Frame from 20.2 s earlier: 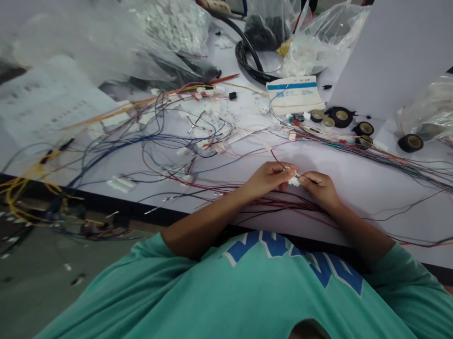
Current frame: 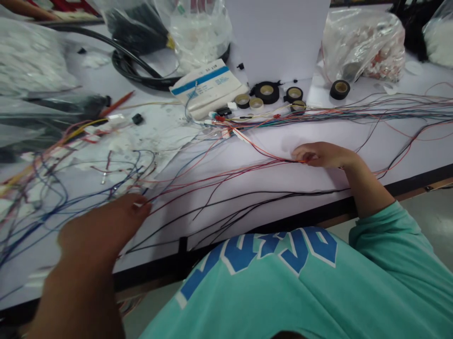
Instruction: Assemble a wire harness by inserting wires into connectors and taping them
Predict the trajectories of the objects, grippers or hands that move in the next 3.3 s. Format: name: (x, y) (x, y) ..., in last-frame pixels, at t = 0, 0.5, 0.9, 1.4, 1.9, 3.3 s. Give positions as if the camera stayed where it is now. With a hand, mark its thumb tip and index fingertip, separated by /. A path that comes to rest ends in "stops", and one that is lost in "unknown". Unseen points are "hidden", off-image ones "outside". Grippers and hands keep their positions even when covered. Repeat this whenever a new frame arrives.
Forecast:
orange wire bundle: (273, 155) (274, 154) (276, 153) (285, 159) stops
right hand: (308, 166)/(293, 160) (307, 163)/(296, 156) (309, 163)/(299, 154) (339, 137)/(336, 131) (330, 184)/(327, 184) (331, 187)/(327, 190)

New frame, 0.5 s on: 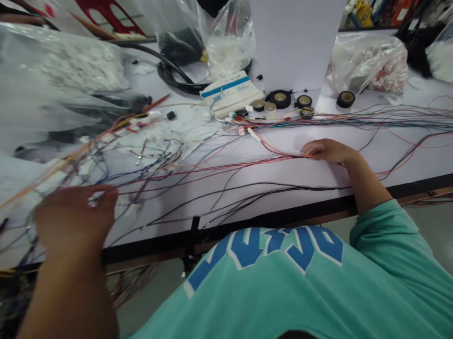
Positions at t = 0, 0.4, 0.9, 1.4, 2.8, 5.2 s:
orange wire bundle: (282, 152) (284, 150) (291, 156) stops
right hand: (311, 161)/(301, 155) (313, 161)/(304, 153) (341, 136)/(338, 131) (332, 183)/(329, 183) (332, 184)/(329, 187) unknown

